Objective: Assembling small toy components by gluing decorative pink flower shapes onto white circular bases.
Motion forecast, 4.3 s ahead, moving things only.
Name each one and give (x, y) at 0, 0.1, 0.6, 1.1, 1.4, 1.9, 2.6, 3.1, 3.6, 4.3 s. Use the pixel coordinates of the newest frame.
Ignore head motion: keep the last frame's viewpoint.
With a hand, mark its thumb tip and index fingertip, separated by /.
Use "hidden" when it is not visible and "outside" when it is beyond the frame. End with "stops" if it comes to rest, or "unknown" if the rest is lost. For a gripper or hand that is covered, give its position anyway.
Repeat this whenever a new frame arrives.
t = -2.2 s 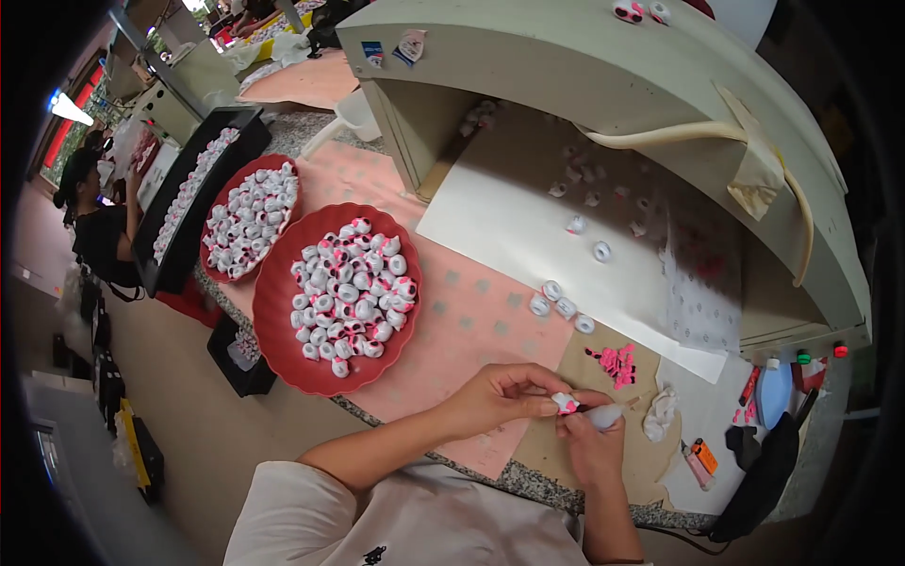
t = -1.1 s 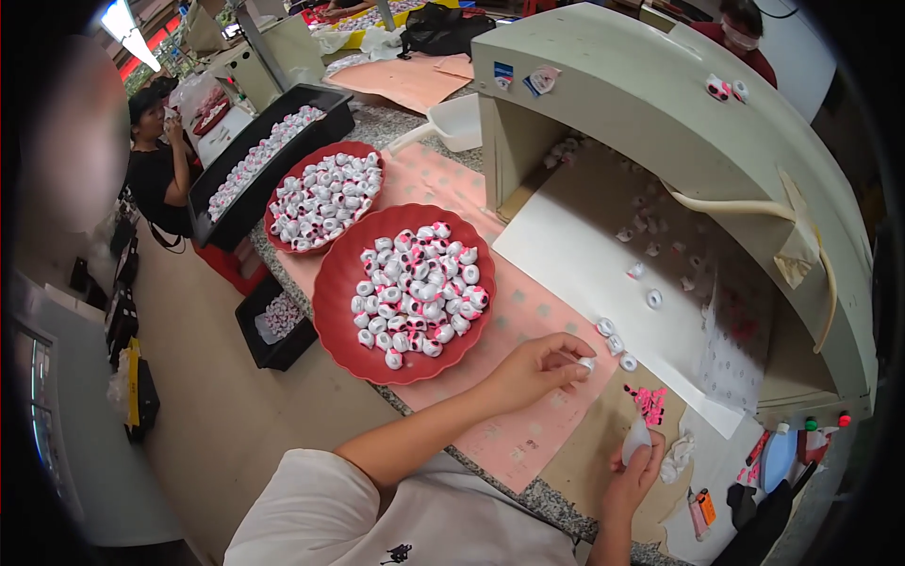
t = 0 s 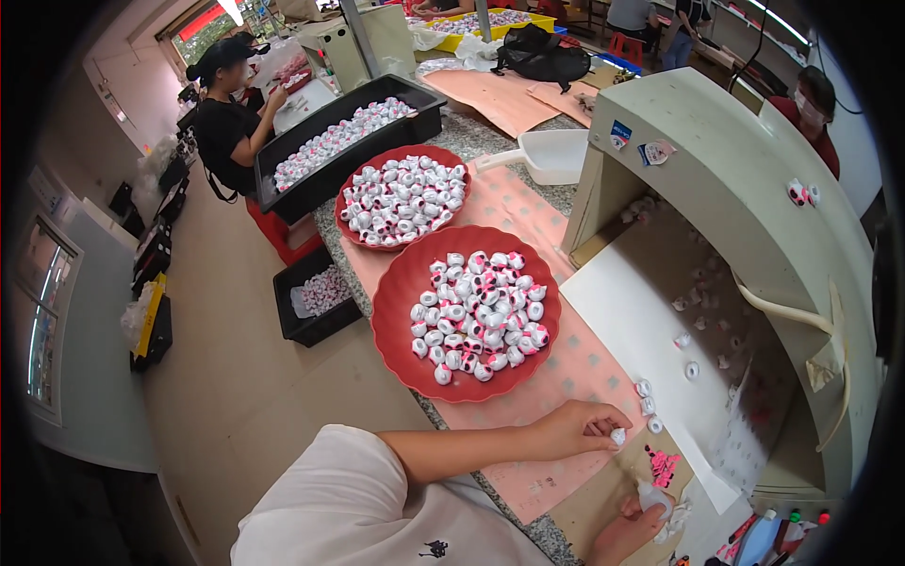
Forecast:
translucent glue bottle: (653, 499) (658, 495) (655, 495) (663, 496) (678, 466) (685, 467) (684, 471) (688, 473) (688, 472) (692, 445)
small white toy base with pink bow: (618, 436) (622, 430) (622, 429) (634, 433) (657, 413) (665, 423) (664, 427) (668, 429) (667, 429) (662, 420)
left hand: (613, 446)/(627, 426) (616, 442)/(630, 422) (617, 439)/(629, 421) (627, 442)/(641, 426) (649, 422)/(661, 406) (659, 430)/(669, 417) (657, 434)/(670, 420) (661, 436)/(670, 420) (660, 435)/(670, 421) (654, 429)/(665, 411)
right hand: (640, 503)/(644, 500) (644, 498)/(650, 497) (643, 497)/(641, 500) (658, 496)/(656, 492) (679, 467)/(684, 460) (677, 465)/(691, 460) (680, 470)/(689, 464) (685, 474)/(692, 468) (686, 472)/(692, 468) (690, 444)/(699, 438)

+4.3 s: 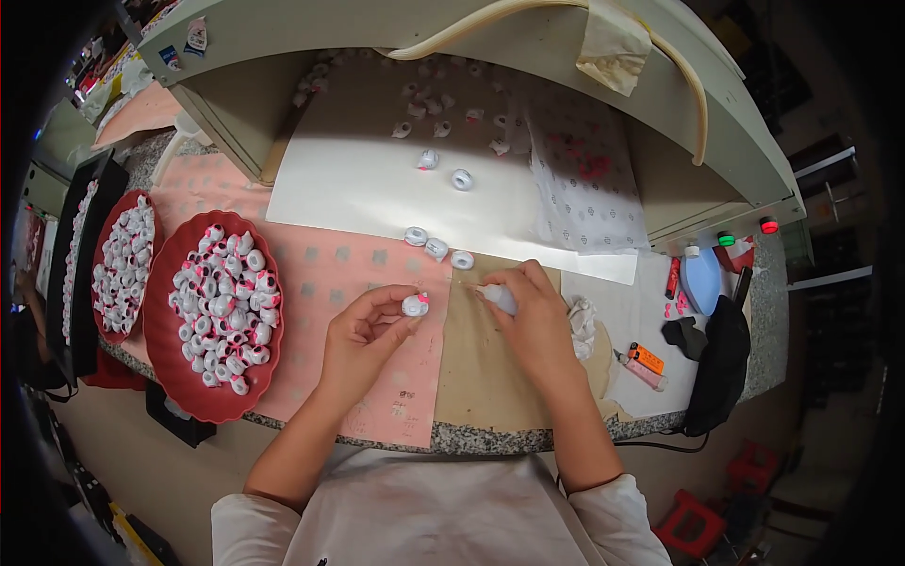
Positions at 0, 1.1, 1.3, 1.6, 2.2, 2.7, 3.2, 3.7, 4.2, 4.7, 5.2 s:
translucent glue bottle: (499, 297) (479, 329) (478, 331) (486, 330) (476, 341) (512, 375) (492, 381) (506, 360) (509, 344) (505, 347) (519, 342)
small white toy base with pink bow: (416, 304) (427, 327) (436, 328) (445, 326) (430, 342) (222, 332) hidden hidden hidden hidden hidden
small white toy base with pink bow: (416, 236) (416, 236) (416, 236) (416, 236) (416, 236) (416, 236) (416, 276) (417, 314) (424, 311) stops
tiny pink and black decoration: hidden (429, 335) (444, 330) (451, 328) (438, 344) hidden hidden hidden hidden hidden hidden
left hand: (413, 323)/(412, 290) (419, 343)/(429, 315) (425, 339)/(434, 316) (432, 335)/(442, 315) (410, 351)/(424, 328) (233, 354)/(215, 324) (384, 300)/(400, 265) (401, 343)/(406, 306) (426, 323)/(429, 294) (430, 327)/(436, 296) (439, 325)/(441, 294)
right hand: (495, 298)/(502, 281) (443, 339)/(454, 323) (443, 340)/(450, 313) (447, 342)/(454, 318) (429, 361)/(435, 338) (463, 374)/(470, 348) (479, 386)/(488, 367) (507, 360)/(512, 345) (503, 347)/(511, 332) (500, 349)/(507, 335) (515, 343)/(521, 332)

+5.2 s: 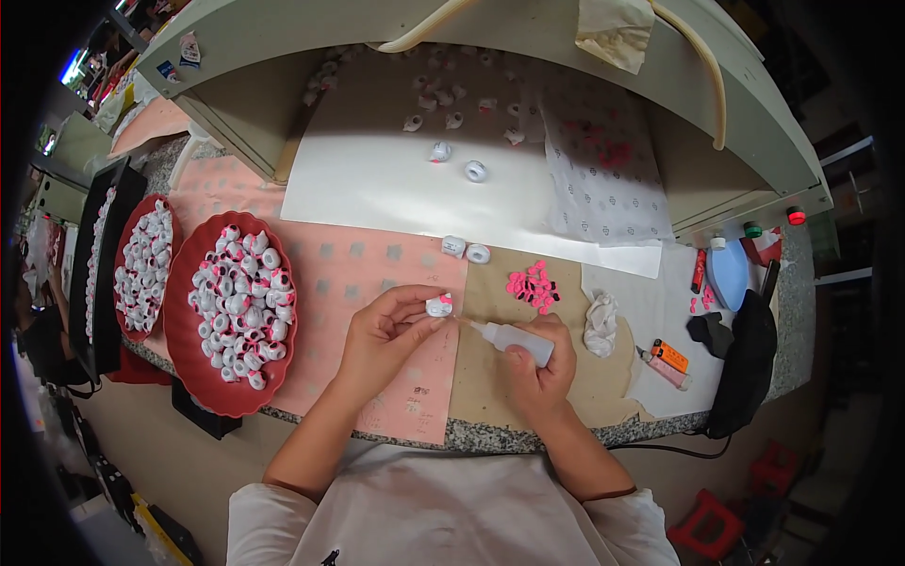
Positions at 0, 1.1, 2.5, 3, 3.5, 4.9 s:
translucent glue bottle: (518, 342) (521, 342) (530, 345) (534, 351) (491, 344) (518, 338)
small white toy base with pink bow: (440, 304) (440, 303) (430, 303) (444, 318) (453, 326) (467, 335)
tiny pink and black decoration: hidden hidden (497, 332) (484, 331) (438, 342) (477, 336)
left hand: (437, 325)/(438, 293) (440, 322)/(441, 292) (413, 330)/(415, 293) (415, 345)/(420, 313) (424, 351)/(432, 320) (458, 342)/(465, 323)
right hand: (513, 344)/(520, 332) (516, 343)/(526, 330) (513, 342)/(513, 328) (494, 345)/(496, 335) (452, 348)/(458, 339) (471, 350)/(482, 327)

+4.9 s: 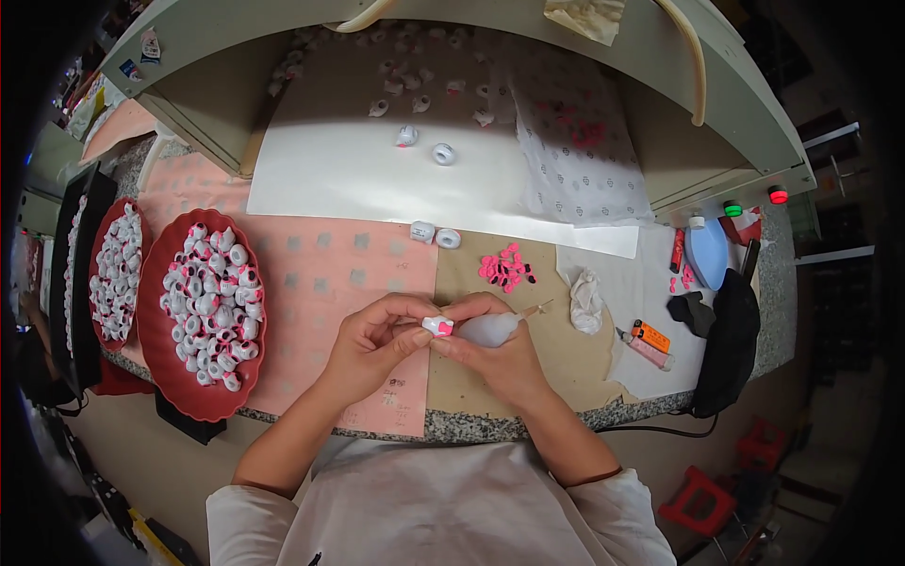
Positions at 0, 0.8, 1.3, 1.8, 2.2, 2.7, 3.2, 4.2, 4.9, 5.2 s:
translucent glue bottle: (489, 328) (593, 325) (443, 372) (450, 368) (475, 372) (511, 402) (466, 330) (467, 366) (437, 337) (407, 346)
small white toy base with pink bow: (438, 325) (415, 295) (414, 299) (413, 302) (413, 305) (394, 296) (406, 310) (380, 298) (380, 311) (378, 311)
crumpled white tissue: (584, 300) (583, 289) (410, 316) (424, 315) (447, 320) (456, 382) (444, 390) (431, 356) (433, 326) (406, 300)
tiny pink and black decoration: (444, 328) (417, 302) (417, 306) (417, 310) (418, 313) (394, 300) (411, 315) (383, 304) (382, 319) (378, 321)
left hand: (424, 336)/(431, 315) (395, 302)/(411, 274) (390, 324)/(404, 294) (399, 314)/(412, 286) (398, 316)/(412, 289) (378, 304)/(392, 272) (386, 317)/(399, 290) (358, 304)/(377, 276) (361, 308)/(381, 287) (361, 310)/(382, 291)
right hand: (438, 344)/(449, 318) (587, 321)/(593, 288) (426, 348)/(416, 324) (451, 346)/(441, 315) (461, 345)/(453, 320) (477, 384)/(464, 364) (415, 334)/(416, 292) (426, 362)/(423, 340) (401, 329)/(405, 307) (383, 330)/(386, 314)

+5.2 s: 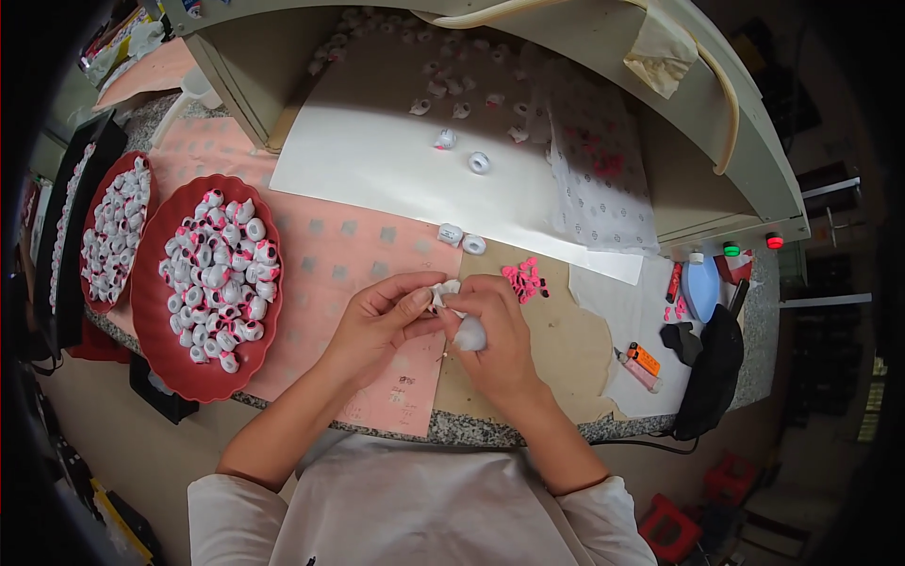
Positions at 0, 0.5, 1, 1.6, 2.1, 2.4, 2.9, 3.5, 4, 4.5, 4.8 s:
translucent glue bottle: (470, 334) (473, 347) (568, 344) (575, 343) (513, 307) (519, 297) (517, 305) (527, 314) (529, 308) (689, 338) (747, 354)
small white toy base with pink bow: (436, 299) (429, 302) (416, 299) (442, 302) (455, 303) (454, 293) (463, 292) (474, 299) (476, 292) (539, 293) (562, 300)
crumpled white tissue: (447, 294) (457, 306) (544, 317) (628, 304) stops
tiny pink and black decoration: (436, 308) (428, 309) (418, 306) (445, 308) (458, 310) (457, 300) (467, 297) (478, 303) (480, 297) (542, 295) (562, 303)
left hand: (420, 295)/(440, 279) (409, 292)/(430, 277) (394, 293)/(419, 274) (420, 303)/(439, 282) (437, 304)/(454, 286) (439, 297)/(452, 277) (446, 298)/(456, 278) (458, 305)/(467, 282) (471, 309)/(479, 278) (539, 308)/(538, 279) (565, 312)/(561, 280)
right hand: (444, 318)/(455, 300) (443, 330)/(452, 314) (541, 327)/(553, 318) (544, 328)/(544, 314) (471, 305)/(470, 293) (477, 297)/(471, 283) (477, 307)/(472, 286) (490, 314)/(486, 292) (498, 308)/(491, 287) (679, 321)/(683, 310) (744, 339)/(746, 335)

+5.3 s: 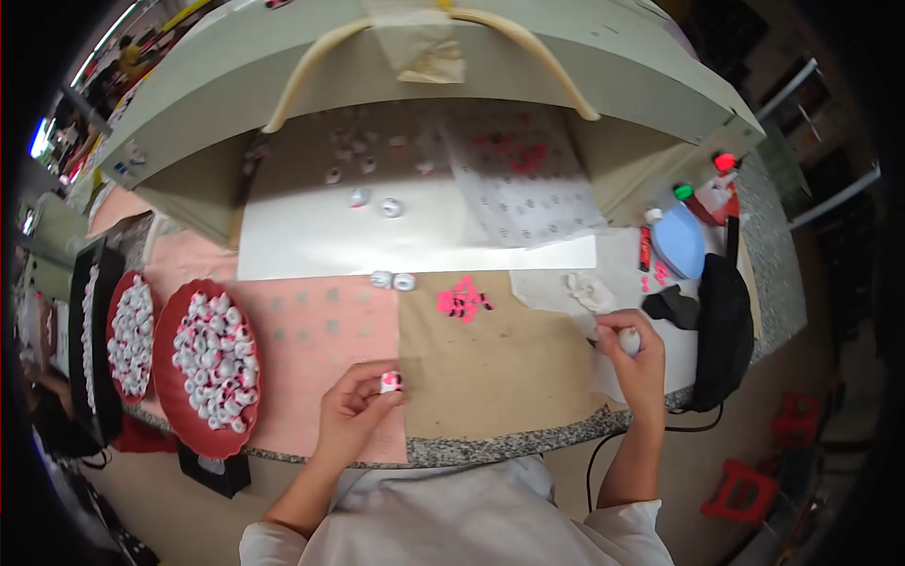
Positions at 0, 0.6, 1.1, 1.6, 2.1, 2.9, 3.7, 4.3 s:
translucent glue bottle: (629, 340) (732, 277) (736, 288) (746, 253) (744, 232) (726, 225) (407, 350) (405, 360)
small white toy base with pink bow: (392, 382) (444, 390) (487, 370) (514, 370) (454, 354) (412, 357) (348, 367) (355, 373)
light blue plastic dish: (679, 241) (677, 229) (671, 249) (662, 267) stops
tiny pink and black decoration: (396, 383) (446, 393) (489, 373) (516, 373) (454, 358) (414, 360) (352, 368) (359, 373)
left hand: (390, 394)/(386, 366) (445, 405)/(442, 373) (488, 382)/(485, 354) (513, 380)/(511, 353) (454, 363)/(450, 334) (414, 368)/(406, 339) (350, 383)/(350, 348) (356, 388)/(357, 353)
right hand: (598, 331)/(598, 324) (720, 269)/(724, 259) (731, 287)/(737, 275) (745, 252)/(749, 245) (735, 229)/(737, 229) (710, 218)/(708, 214) (378, 356)/(376, 342) (372, 366)/(374, 349)

